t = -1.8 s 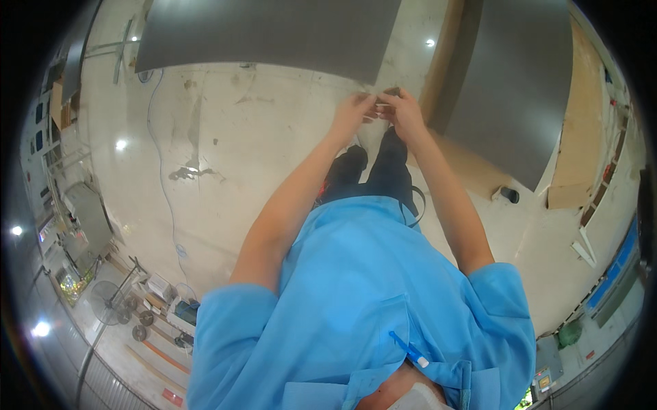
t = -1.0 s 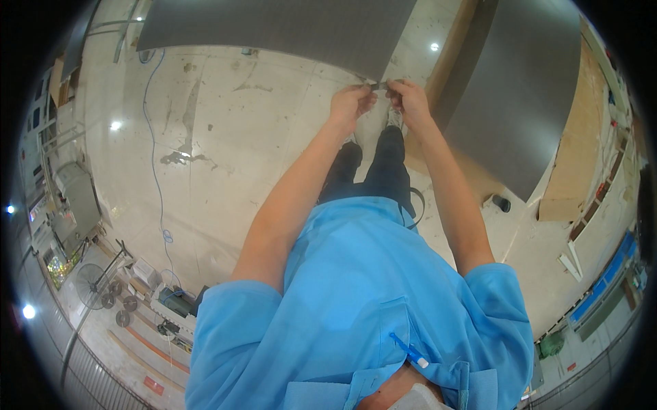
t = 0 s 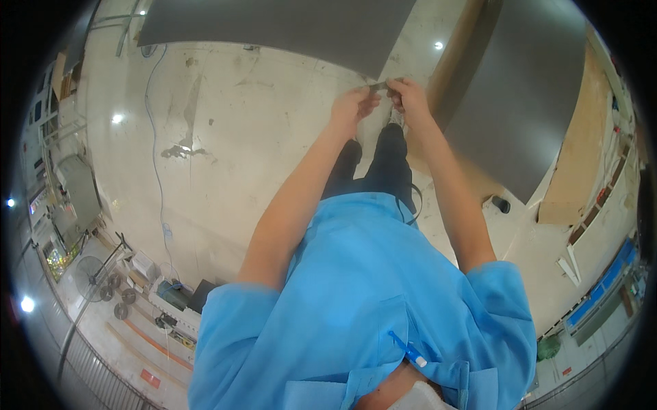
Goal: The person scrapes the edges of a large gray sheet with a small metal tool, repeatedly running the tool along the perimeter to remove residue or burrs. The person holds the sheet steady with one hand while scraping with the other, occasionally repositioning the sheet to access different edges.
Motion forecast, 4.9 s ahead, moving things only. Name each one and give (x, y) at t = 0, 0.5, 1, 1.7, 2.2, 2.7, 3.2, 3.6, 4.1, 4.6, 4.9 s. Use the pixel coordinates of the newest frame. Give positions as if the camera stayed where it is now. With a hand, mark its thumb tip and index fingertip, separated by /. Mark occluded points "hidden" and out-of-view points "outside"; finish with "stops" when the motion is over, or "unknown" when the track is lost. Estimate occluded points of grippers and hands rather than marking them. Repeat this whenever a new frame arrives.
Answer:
small flat metal scraper blade: (380, 86) (380, 83) (380, 90) (381, 84) (435, 73) (444, 135) (377, 69) (360, 87) (340, 70) (365, 73) (308, 58)
left hand: (365, 88)/(372, 92) (365, 82)/(372, 84) (366, 90)/(373, 93) (366, 78)/(372, 78) (381, 85)/(386, 80) (376, 82)/(387, 80) (356, 48)/(381, 38) (358, 66)/(374, 68) (342, 53)/(347, 56) (362, 54)/(366, 59) (310, 40)/(314, 43)
right hand: (387, 79)/(389, 87) (388, 73)/(389, 80) (389, 83)/(390, 91) (394, 71)/(391, 76) (445, 76)/(441, 73) (449, 144)/(447, 139) (377, 84)/(383, 83) (359, 92)/(362, 93) (340, 86)/(341, 84) (359, 91)/(360, 89) (301, 76)/(303, 73)

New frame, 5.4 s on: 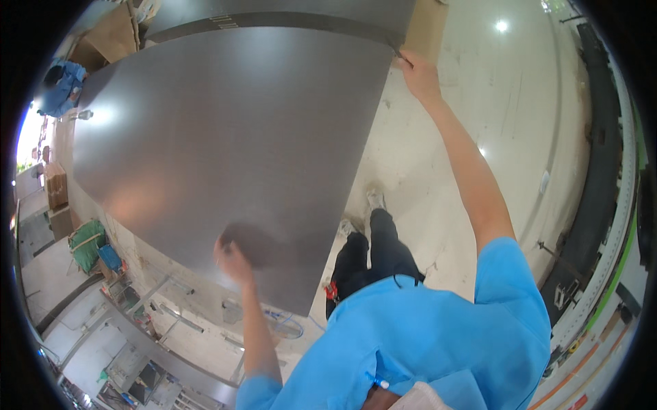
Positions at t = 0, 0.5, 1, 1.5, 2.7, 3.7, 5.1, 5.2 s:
small flat metal scraper blade: (396, 50) (377, 97) (372, 108) (362, 141) (312, 286) (301, 312) (370, 106) (352, 150)
left hand: (235, 236)/(223, 230) (229, 259)/(215, 254) (230, 258)/(216, 253) (231, 253)/(216, 248) (236, 241)/(216, 232) (234, 242)/(214, 234) (231, 264)/(213, 254) unknown
right hand: (400, 60)/(398, 51) (387, 106)/(376, 97) (384, 117)/(372, 109) (372, 152)/(362, 143) (328, 283)/(317, 279) (322, 310)/(308, 306) (376, 116)/(368, 106) (368, 150)/(356, 143)

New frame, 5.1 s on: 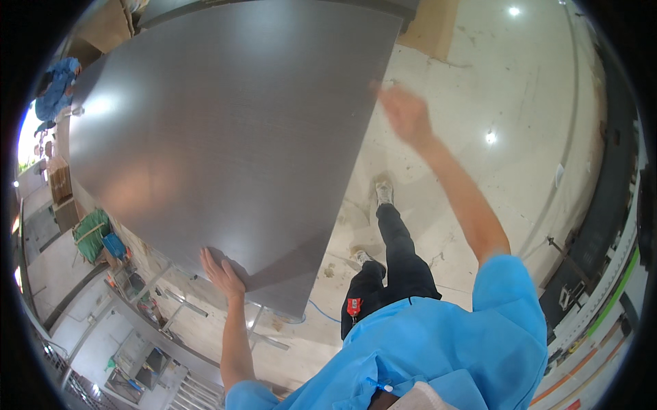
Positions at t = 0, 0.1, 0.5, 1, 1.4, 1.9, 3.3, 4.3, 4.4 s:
small flat metal scraper blade: (374, 86) (352, 138) (384, 61) (374, 98) (344, 192) (316, 262) (305, 306) (413, 57) (397, 19)
right hand: (381, 98)/(372, 85) (370, 138)/(356, 129) (389, 77)/(380, 63) (382, 115)/(372, 101) (350, 202)/(338, 192) (330, 259)/(318, 255) (322, 310)/(317, 305) (416, 73)/(416, 65) (404, 29)/(403, 21)

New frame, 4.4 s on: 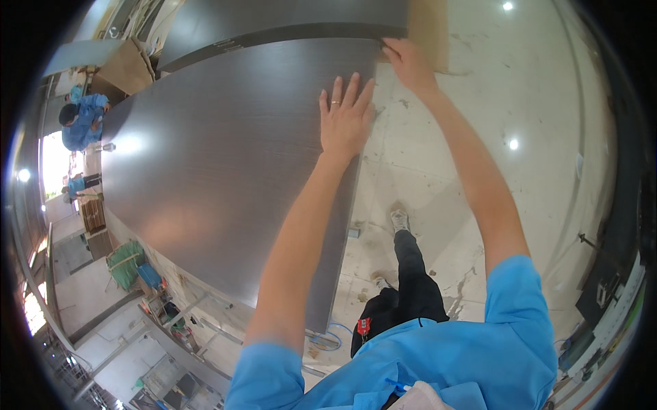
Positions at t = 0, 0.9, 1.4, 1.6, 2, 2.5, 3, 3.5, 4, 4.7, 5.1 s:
small flat metal scraper blade: (380, 41) (379, 53) (368, 133) (356, 200) (335, 285) (371, 285) (429, 237) (437, 194) (360, 72) (418, 108) (395, 190)
left hand: (370, 107)/(369, 81) (236, 258)/(222, 250) (237, 251)/(221, 244) (240, 243)/(222, 236) (252, 283)/(237, 270) (338, 284)/(338, 267) (366, 99)/(364, 78) (368, 90)/(367, 67) (269, 146)/(255, 133) (303, 152)/(288, 132) (386, 307)/(385, 291)
right hand: (388, 50)/(386, 42) (384, 68)/(372, 59) (376, 143)/(366, 131) (366, 210)/(354, 199) (350, 292)/(334, 286) (377, 295)/(377, 289) (429, 244)/(429, 241) (435, 203)/(435, 197) (377, 79)/(366, 71) (420, 113)/(422, 100) (391, 271)/(389, 268)

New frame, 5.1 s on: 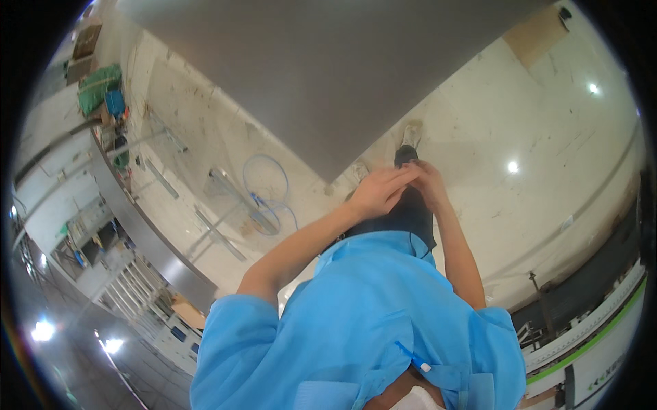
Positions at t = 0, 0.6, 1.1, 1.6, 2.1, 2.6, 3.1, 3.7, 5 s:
small flat metal scraper blade: (470, 91) (350, 175) (356, 162) (348, 166) (350, 161) (350, 160) (347, 173) (349, 161) (349, 162)
left hand: (402, 191)/(416, 171) (339, 175)/(347, 179) (343, 159)/(351, 160) (331, 160)/(340, 160) (339, 159)/(346, 158) (338, 156)/(344, 156) (336, 168)/(344, 168) (338, 161)/(345, 160) (336, 157)/(344, 158)
right hand: (415, 161)/(410, 159) (360, 168)/(360, 172) (363, 159)/(362, 162) (359, 163)/(356, 167) (359, 159)/(358, 163) (356, 156)/(355, 162) (354, 167)/(355, 173) (356, 157)/(357, 163) (356, 161)/(356, 165)

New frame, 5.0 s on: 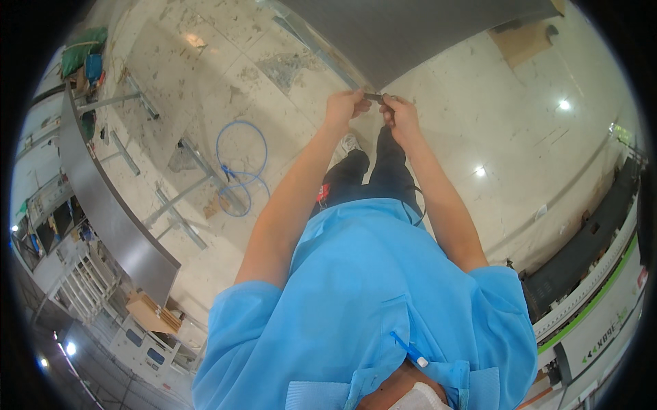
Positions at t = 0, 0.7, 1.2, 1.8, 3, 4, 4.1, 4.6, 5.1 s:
small flat metal scraper blade: (374, 97) (399, 36) (481, 115) (458, 106) (359, 60) (358, 53) (345, 41) outside outside
left hand: (362, 90)/(366, 95) (373, 41)/(381, 39) (363, 158)/(384, 160) (338, 91)/(360, 99) (365, 47)/(366, 48) (366, 44)/(369, 45) (352, 32)/(355, 32) outside outside
right hand: (384, 95)/(381, 100) (429, 52)/(419, 48) (487, 126)/(484, 119) (450, 112)/(448, 111) (350, 65)/(352, 67) (348, 59)/(350, 61) (337, 48)/(339, 50) (283, 12)/(288, 11) (280, 10)/(286, 10)

